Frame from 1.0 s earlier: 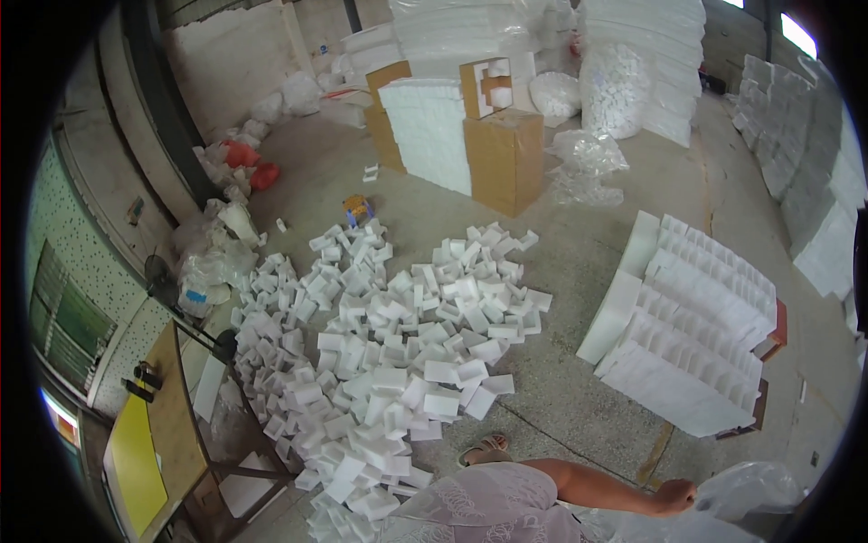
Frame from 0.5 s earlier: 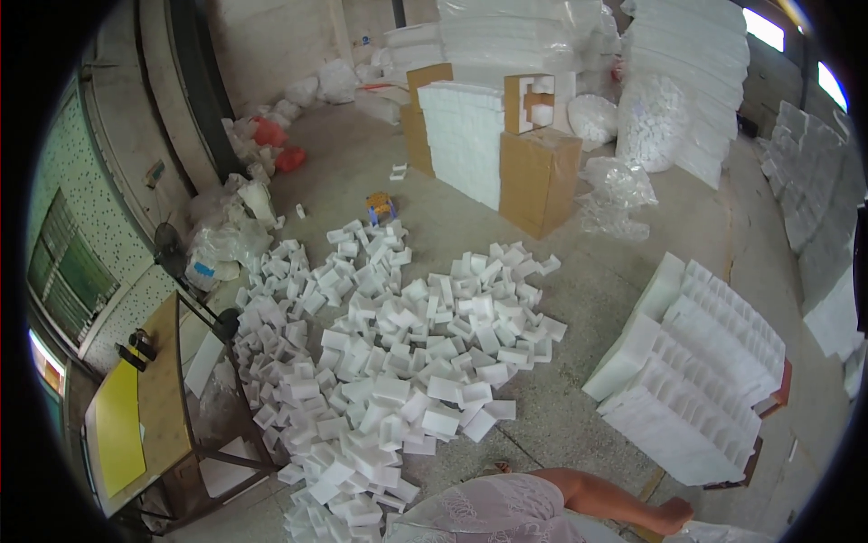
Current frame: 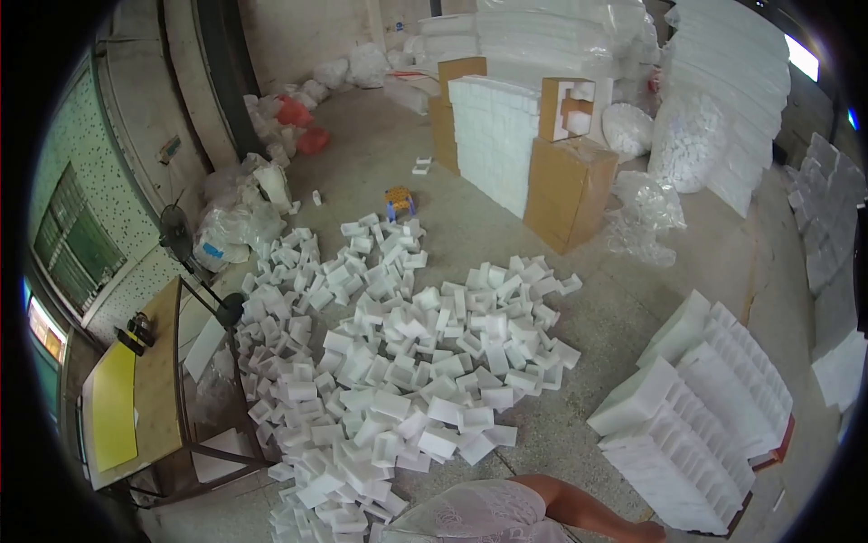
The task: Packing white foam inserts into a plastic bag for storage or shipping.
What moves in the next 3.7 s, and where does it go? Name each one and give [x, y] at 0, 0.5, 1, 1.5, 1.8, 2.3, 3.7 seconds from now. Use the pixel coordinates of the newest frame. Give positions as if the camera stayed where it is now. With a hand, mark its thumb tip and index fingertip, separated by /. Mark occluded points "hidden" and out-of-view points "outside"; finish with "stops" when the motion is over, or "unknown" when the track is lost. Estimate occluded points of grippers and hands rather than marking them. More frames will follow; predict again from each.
large clear plastic bag: outside outside outside outside outside [499, 475] [520, 512]
left hand: outside outside/[625, 540] outside [245, 451]/[241, 455] [243, 222]/[233, 243] [454, 264]/[444, 270] [534, 373]/[526, 373]
right hand: outside outside outside [307, 436]/[327, 429] [228, 433]/[241, 434] [327, 431]/[348, 436] [412, 458]/[418, 457]

